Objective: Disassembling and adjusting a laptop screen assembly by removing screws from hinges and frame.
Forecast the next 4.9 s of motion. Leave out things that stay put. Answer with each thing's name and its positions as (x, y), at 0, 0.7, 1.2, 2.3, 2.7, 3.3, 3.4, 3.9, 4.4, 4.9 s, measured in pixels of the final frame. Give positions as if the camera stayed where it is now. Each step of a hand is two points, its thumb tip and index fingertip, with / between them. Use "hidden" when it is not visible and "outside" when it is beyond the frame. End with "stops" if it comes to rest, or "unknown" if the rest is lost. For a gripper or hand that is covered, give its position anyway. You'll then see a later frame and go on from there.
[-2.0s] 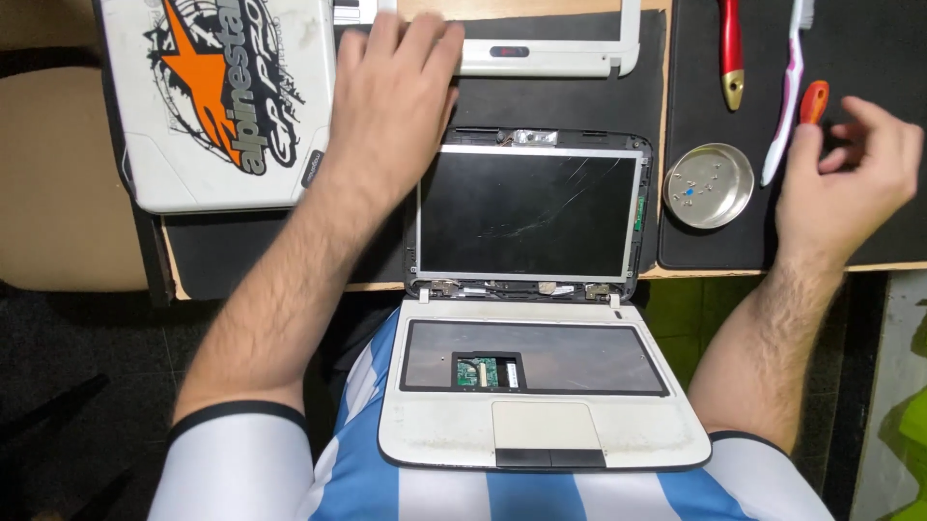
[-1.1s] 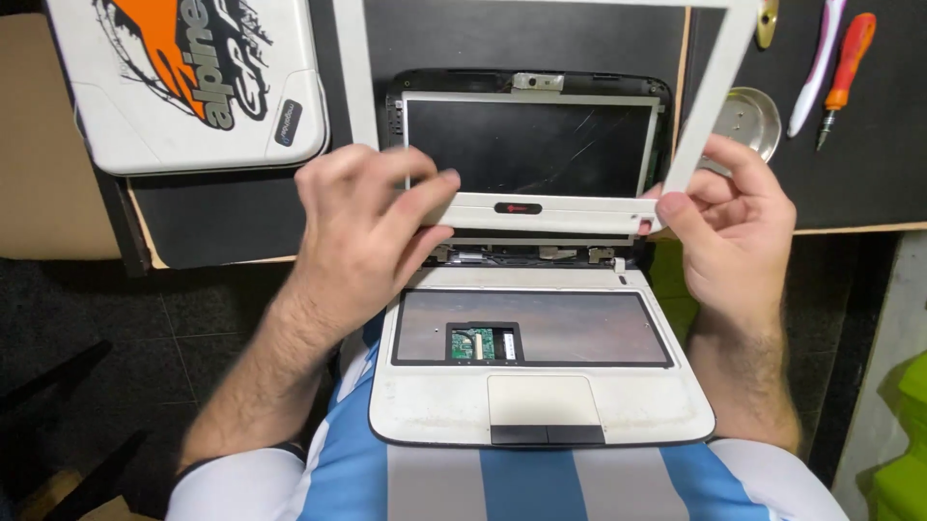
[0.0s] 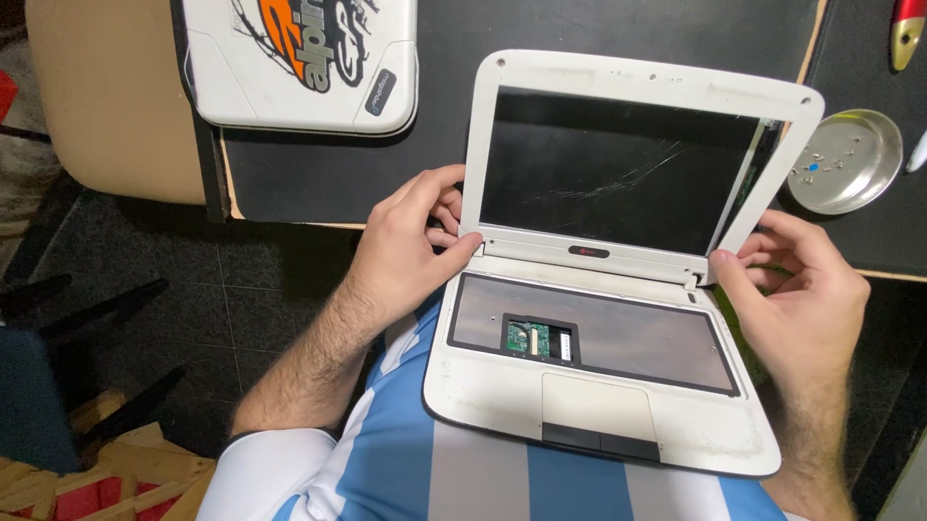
white netbook laptop: (594, 297) (597, 285) (595, 294) (581, 258) (583, 253) (589, 252) stops
white screen bezel: (588, 253) (587, 249) (586, 256) (582, 214) stops
left hand: (472, 239)/(472, 179) (470, 235)/(472, 161) (472, 238)/(476, 187) (458, 196)/(464, 124) (499, 219)/(455, 122) (519, 213)/(439, 108) (521, 211)/(433, 99) (481, 198)/(465, 162) (456, 143)/(476, 100) (450, 112)/(469, 60)
right hand: (724, 253)/(748, 213) (712, 250)/(752, 205) (728, 262)/(740, 220) (726, 229)/(779, 154) (686, 230)/(906, 100) (657, 231)/(882, 63) (652, 231)/(881, 64) (668, 222)/(915, 82) (739, 198)/(742, 168) (769, 167)/(746, 152)

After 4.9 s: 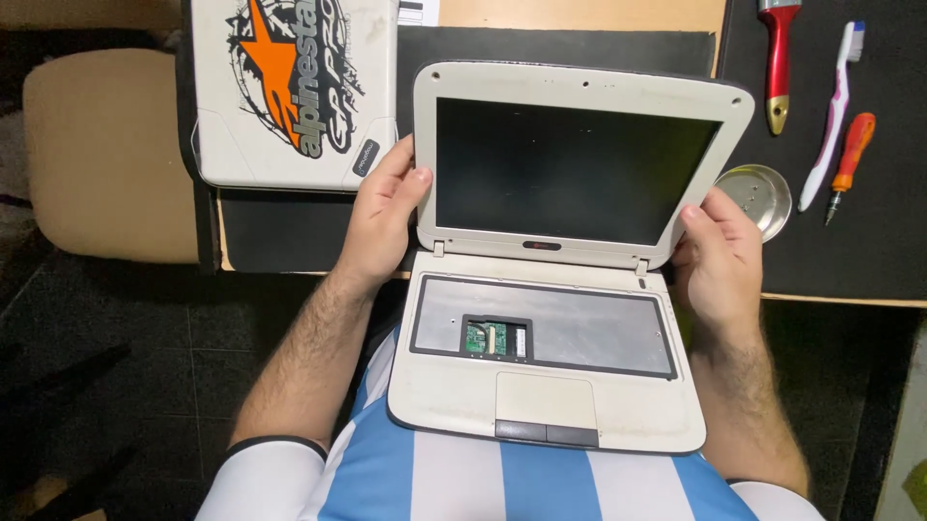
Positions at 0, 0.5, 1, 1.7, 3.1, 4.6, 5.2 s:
white netbook laptop: (550, 275) (545, 274) (543, 273) (549, 275) (544, 276) (540, 311) (527, 305)
white screen bezel: (542, 246) (543, 246) (542, 246) (541, 248) (541, 247) (533, 263) (524, 264)
left hand: (425, 168)/(439, 128) (422, 146)/(442, 114) (424, 113)/(436, 69) (431, 85)/(465, 64) (421, 84)/(451, 79) (483, 169)/(470, 163) (454, 162)/(469, 140)
right hand: (686, 207)/(667, 196) (706, 180)/(694, 143) (714, 165)/(703, 113) (727, 130)/(701, 102) (736, 114)/(709, 83) (648, 167)/(640, 170) (612, 159)/(623, 150)

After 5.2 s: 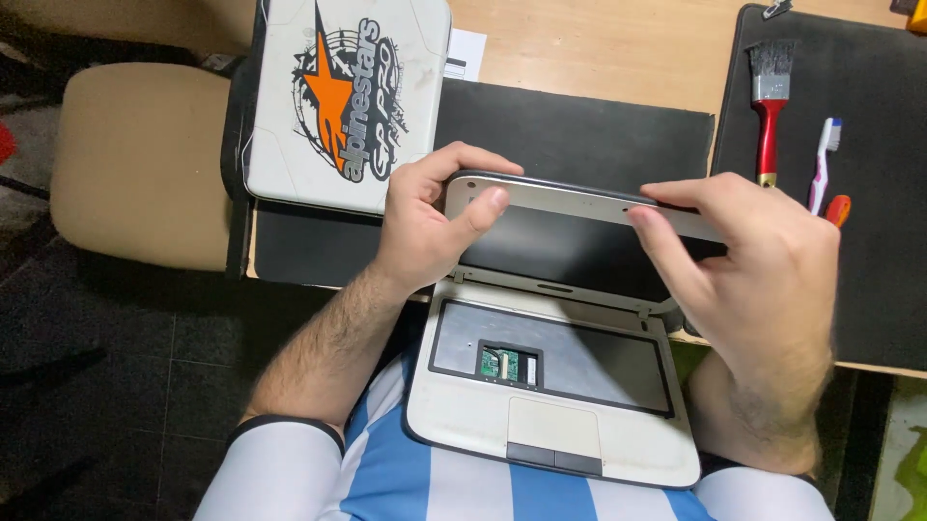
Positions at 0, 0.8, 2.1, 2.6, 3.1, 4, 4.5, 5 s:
white netbook laptop: (553, 326) (564, 320) (556, 320) (548, 318) (558, 308) (555, 313) (555, 298) (544, 314)
orange-red screwdriver: (837, 211) (837, 211) (837, 211) (837, 211) (837, 211) (837, 211) (904, 203) (714, 303)
left hand: (501, 191)/(514, 174) (455, 181)/(503, 155) (444, 239)/(433, 189) (449, 252)/(442, 191) (458, 227)/(470, 200) (494, 194)/(496, 170) (509, 176)/(516, 165) (430, 273)/(430, 237)
right hand: (639, 203)/(649, 196) (786, 241)/(752, 225) (666, 288)/(710, 233) (644, 279)/(666, 229) (643, 281)/(666, 226) (854, 245)/(864, 231) (899, 217)/(910, 220) (676, 305)/(687, 307)

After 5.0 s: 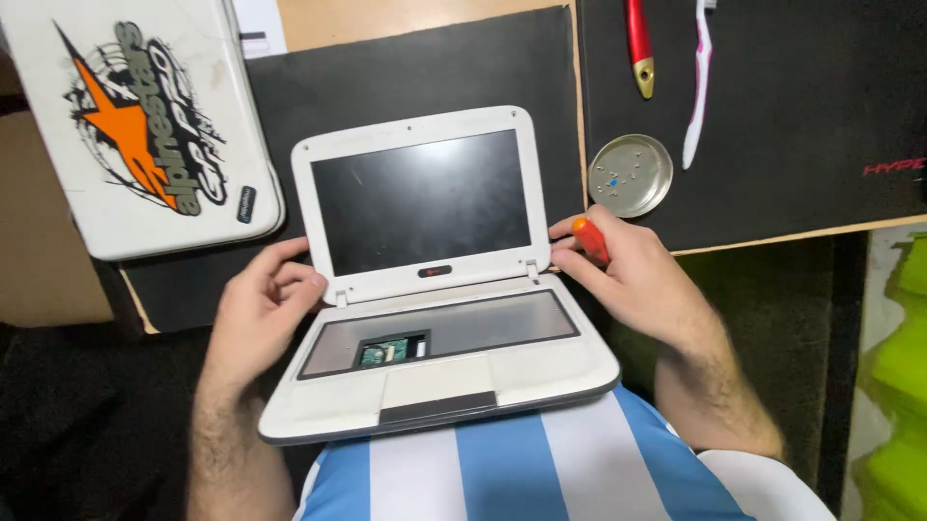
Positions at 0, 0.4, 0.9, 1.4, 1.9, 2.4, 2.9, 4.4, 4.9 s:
white netbook laptop: (435, 294) (444, 311) stops
white screen bezel: (435, 271) (437, 288) stops
orange-red screwdriver: (591, 242) (595, 260) (591, 263) (727, 179) (707, 166) (719, 162) (596, 187) (594, 158) (595, 159)
tiny silver screw: hidden hidden hidden hidden hidden hidden (520, 182) (526, 145) (527, 143)
left hand: (316, 283)/(310, 242) (334, 310)/(317, 256) (332, 293)/(294, 225) (464, 227)/(483, 186) (505, 200)/(525, 160) (508, 189)/(523, 157) (507, 177)/(500, 169) stops
right hand: (555, 252)/(572, 248) (553, 269)/(587, 280) (553, 266)/(569, 267) (700, 143)/(745, 156) (685, 146)/(733, 141) (693, 139)/(745, 139) (573, 176)/(629, 166) (571, 140)/(611, 144) (570, 141)/(609, 145)

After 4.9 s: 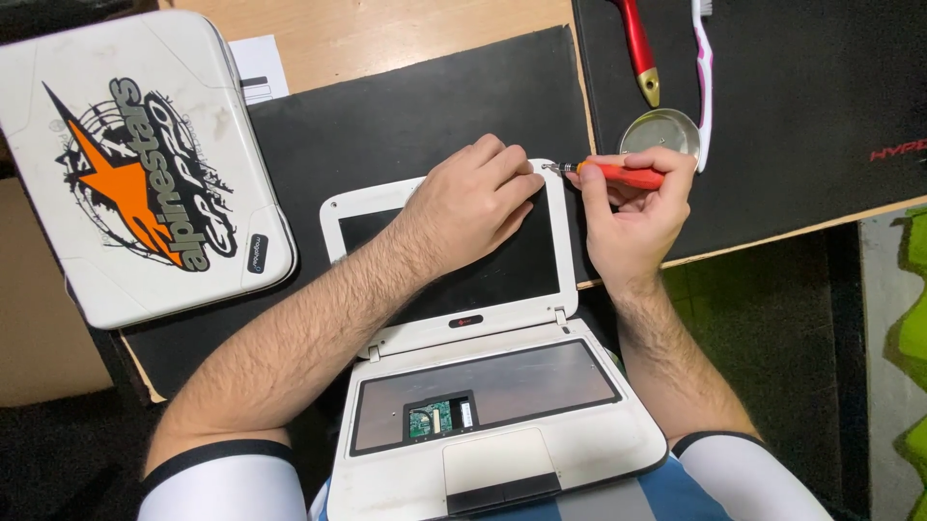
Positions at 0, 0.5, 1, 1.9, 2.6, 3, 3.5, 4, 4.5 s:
orange-red screwdriver: (620, 175) (619, 175) (623, 175) (585, 158) (573, 152) (569, 150) (579, 151) (566, 149) (577, 158)
right hand: (591, 160)/(632, 160) (589, 163)/(632, 160) (594, 170)/(661, 147) (570, 160)/(609, 117) (563, 157)/(596, 131) (557, 154)/(588, 139) (557, 150)/(599, 134) (554, 153)/(580, 136) (553, 148)/(599, 135)

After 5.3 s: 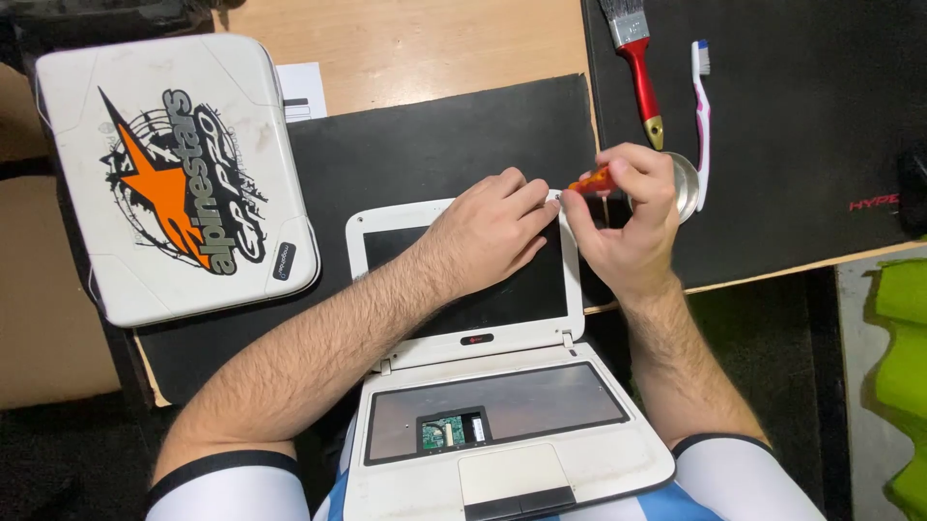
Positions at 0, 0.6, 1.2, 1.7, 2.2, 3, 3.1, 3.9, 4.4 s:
orange-red screwdriver: (592, 182) (594, 180) (595, 181) (592, 178) (596, 190) (593, 190) (592, 188) (742, 193) (722, 189)
left hand: (544, 237)/(543, 213) (544, 236)/(546, 210) (544, 236)/(546, 212) (545, 236)/(546, 213) (544, 237)/(544, 213) (544, 237)/(546, 212) (544, 237)/(544, 212) (536, 234)/(558, 202) (515, 241)/(521, 215)
right hand: (572, 182)/(614, 162) (575, 181)/(612, 167) (577, 183)/(612, 169) (574, 180)/(606, 164) (578, 184)/(616, 177) (574, 187)/(611, 183) (573, 183)/(611, 180) (716, 193)/(793, 184) (692, 187)/(765, 177)

